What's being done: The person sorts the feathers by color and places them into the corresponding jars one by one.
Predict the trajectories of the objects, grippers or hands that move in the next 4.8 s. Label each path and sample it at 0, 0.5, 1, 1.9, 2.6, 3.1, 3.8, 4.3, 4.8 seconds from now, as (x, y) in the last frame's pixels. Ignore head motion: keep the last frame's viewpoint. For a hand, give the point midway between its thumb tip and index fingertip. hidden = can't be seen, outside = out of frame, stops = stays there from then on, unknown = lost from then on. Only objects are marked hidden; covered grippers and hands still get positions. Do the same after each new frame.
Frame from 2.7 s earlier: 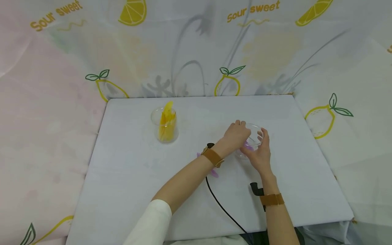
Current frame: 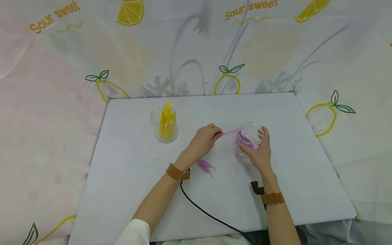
purple feather: (232, 132) (249, 130) (248, 141) hidden hidden hidden hidden hidden hidden
purple feather: (207, 165) (207, 165) (207, 164) (207, 164) (211, 155) (221, 140) (240, 124) (251, 139) hidden
purple feather: (204, 167) (204, 167) (204, 167) (204, 167) (208, 162) (217, 147) (214, 157) stops
left hand: (219, 136) (236, 130) (245, 134) (201, 162) (204, 154) (215, 139) (233, 123) (247, 134) (236, 135)

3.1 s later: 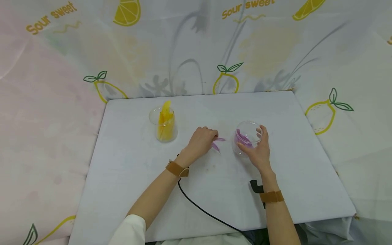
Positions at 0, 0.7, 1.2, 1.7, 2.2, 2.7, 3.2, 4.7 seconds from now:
purple feather: (219, 140) (237, 123) (249, 137) hidden hidden hidden hidden hidden
purple feather: (215, 146) (212, 156) (212, 156) (212, 156) (211, 155) (213, 155) (228, 130) (243, 138)
left hand: (213, 139) (231, 122) (246, 133) (234, 134) (207, 154) (205, 156) (219, 132) (235, 136)

